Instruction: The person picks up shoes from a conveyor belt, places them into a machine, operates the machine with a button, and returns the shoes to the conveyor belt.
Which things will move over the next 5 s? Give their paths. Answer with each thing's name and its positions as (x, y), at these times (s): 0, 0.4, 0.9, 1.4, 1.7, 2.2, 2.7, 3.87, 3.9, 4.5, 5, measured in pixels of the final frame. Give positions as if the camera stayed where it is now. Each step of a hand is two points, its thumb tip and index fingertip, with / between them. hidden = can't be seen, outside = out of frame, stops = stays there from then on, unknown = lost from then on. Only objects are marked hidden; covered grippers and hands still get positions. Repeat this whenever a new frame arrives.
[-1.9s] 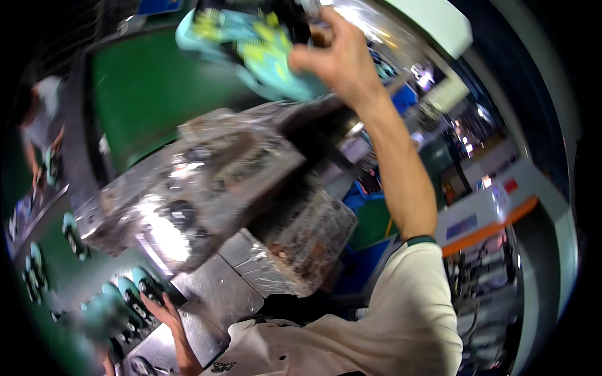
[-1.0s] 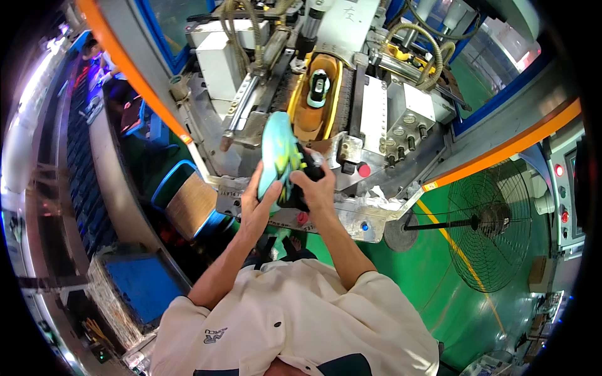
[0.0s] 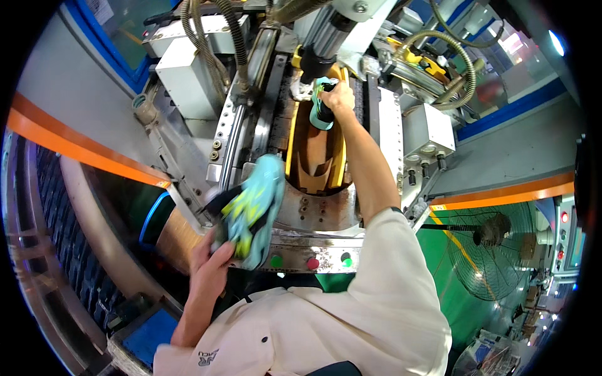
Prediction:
turquoise and black sneaker: (323, 102) (321, 106) (323, 112) (323, 112) (323, 112) (323, 112) (323, 112) (323, 112) (323, 112) (323, 112) (307, 96)
turquoise and black sneaker: (249, 211) (172, 305) (194, 309) (201, 301) (200, 338) (232, 362) outside outside stops
turquoise and black sneaker: hidden hidden hidden hidden hidden hidden hidden hidden hidden (269, 271) (410, 206)
left hand: (228, 245)/(223, 223) (174, 332)/(175, 322) (189, 330)/(191, 321) (195, 322)/(196, 310) (207, 344)/(205, 333) (241, 362)/(241, 356) outside outside outside (258, 273)/(251, 250) (308, 109)/(284, 98)
right hand: (323, 95)/(341, 90) (302, 132)/(316, 111) (268, 208)/(269, 198) outside (333, 6)/outside (307, 21)/(314, 13) unknown

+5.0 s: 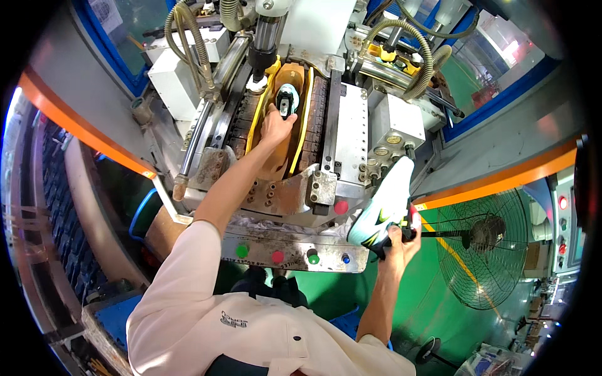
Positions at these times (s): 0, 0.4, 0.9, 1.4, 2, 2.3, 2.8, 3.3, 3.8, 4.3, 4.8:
turquoise and black sneaker: (286, 102) (257, 134) (125, 276) (157, 361) outside outside outside outside hidden hidden hidden
turquoise and black sneaker: (386, 209) (329, 106) (287, 102) (277, 115) (277, 115) (277, 115) (277, 115) (277, 115) (277, 115) (277, 115) (324, 111)
turquoise and black sneaker: hidden hidden hidden hidden hidden hidden hidden hidden (98, 324) (322, 222) (408, 211)
left hand: (290, 116)/(268, 106) (255, 145)/(259, 145) (140, 309)/(143, 301) (190, 343)/(192, 336) outside outside outside outside/(154, 370) (101, 339)/(100, 315) (286, 233)/(281, 209) (332, 124)/(313, 116)
right hand: (391, 223)/(406, 204) (338, 104)/(350, 101) (283, 98)/(296, 88) (227, 225)/(221, 219) unknown

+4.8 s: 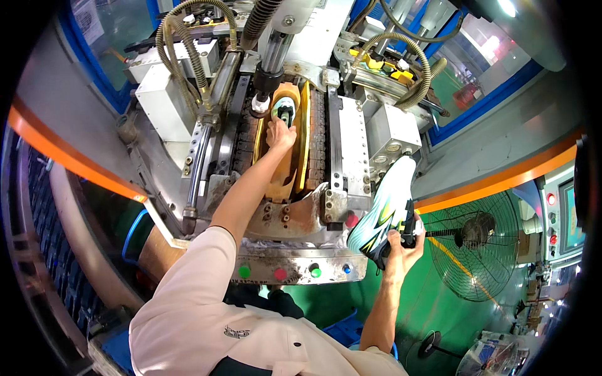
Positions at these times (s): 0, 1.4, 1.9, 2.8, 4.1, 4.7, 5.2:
turquoise and black sneaker: (283, 113) (151, 307) (152, 310) (163, 313) (212, 373) outside outside
turquoise and black sneaker: (388, 211) (279, 125) (279, 125) (279, 125) hidden hidden hidden
left hand: (293, 126)/(273, 120) (150, 332)/(156, 324) (154, 333)/(158, 325) (164, 336)/(165, 327) (217, 374)/(216, 369) outside outside
right hand: (392, 227)/(411, 211) outside outside (212, 259)/(208, 252) (192, 370)/(173, 365) unknown

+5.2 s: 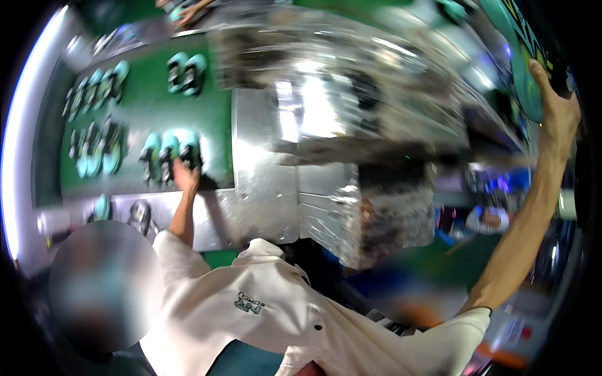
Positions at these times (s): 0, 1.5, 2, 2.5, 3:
turquoise and black sneaker: (190, 152) hidden hidden hidden (201, 234)
turquoise and black sneaker: hidden outside outside (354, 318) (269, 278)
turquoise and black sneaker: (522, 56) outside (353, 375) (361, 375) (361, 375)
left hand: (195, 169)/(177, 158) (350, 374)/(362, 368) (362, 366)/(363, 359) (339, 323)/(337, 312) (257, 272)/(255, 268)

